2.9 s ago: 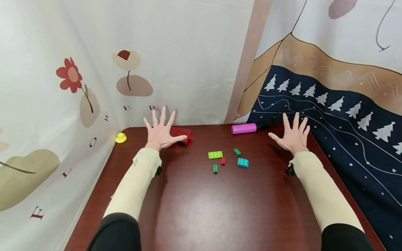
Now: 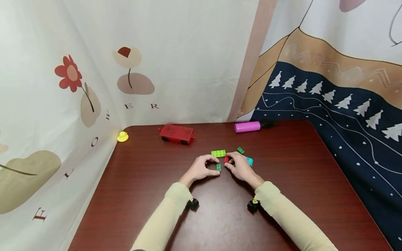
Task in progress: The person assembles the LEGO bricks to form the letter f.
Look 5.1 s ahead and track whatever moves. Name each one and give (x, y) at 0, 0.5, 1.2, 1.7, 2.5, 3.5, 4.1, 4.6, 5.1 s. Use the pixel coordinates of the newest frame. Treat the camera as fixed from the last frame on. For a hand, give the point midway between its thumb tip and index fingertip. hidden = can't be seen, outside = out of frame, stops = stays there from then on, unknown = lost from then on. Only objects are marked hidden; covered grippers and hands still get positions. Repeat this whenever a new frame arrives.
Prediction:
small red LEGO brick: (227, 160) (226, 159) (220, 163) (220, 162) (219, 163) stops
right hand: (220, 160) (219, 159) (214, 164) (213, 163) (212, 164) (212, 163) (212, 152) (210, 155) (212, 152)

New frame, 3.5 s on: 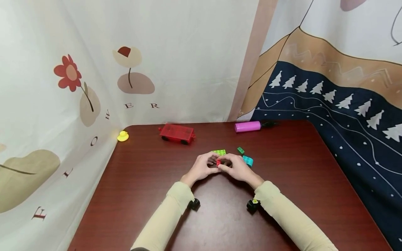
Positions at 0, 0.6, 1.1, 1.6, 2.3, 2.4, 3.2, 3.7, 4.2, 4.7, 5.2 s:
lime green LEGO plate: (220, 152) (220, 152) (218, 154) (220, 151) (219, 156) (220, 157) (219, 162) stops
right hand: (212, 163) (212, 152) (210, 155) (212, 152) (211, 158) (211, 159) stops

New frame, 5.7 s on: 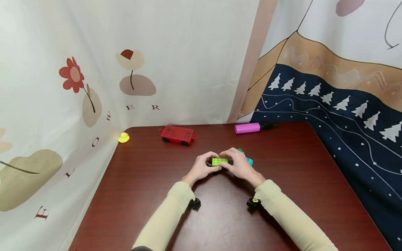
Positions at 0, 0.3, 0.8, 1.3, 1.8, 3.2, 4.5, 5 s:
small green LEGO brick: (241, 151) (241, 151) (241, 151) (241, 151) (241, 151) (227, 151) (219, 160) (218, 160)
right hand: (215, 160) (222, 159) (228, 158) (233, 153) (234, 150) (219, 152) (210, 161) (210, 161)

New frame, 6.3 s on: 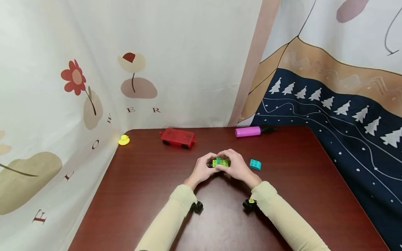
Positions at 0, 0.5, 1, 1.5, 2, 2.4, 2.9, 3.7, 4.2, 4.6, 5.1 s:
turquoise LEGO brick: (255, 165) (255, 164) (255, 164) (255, 163) (255, 159) (247, 158) (233, 157) (223, 158) stops
right hand: (211, 162) (233, 155) (245, 163) (246, 164) (246, 159) (236, 158) (223, 157) (212, 159) stops

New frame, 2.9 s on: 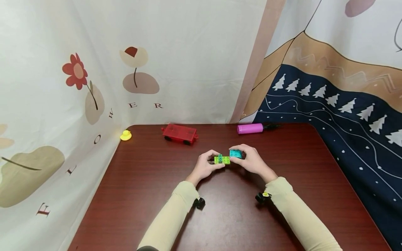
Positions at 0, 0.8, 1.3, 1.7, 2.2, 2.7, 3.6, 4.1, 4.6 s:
turquoise LEGO brick: (236, 154) (225, 155) (224, 155) (224, 155) (224, 155) (224, 156) (224, 156) (227, 153) (226, 152)
right hand: (225, 154) (214, 156) (213, 155) (213, 155) (213, 155) (213, 157) (213, 157) (216, 152) (215, 152)

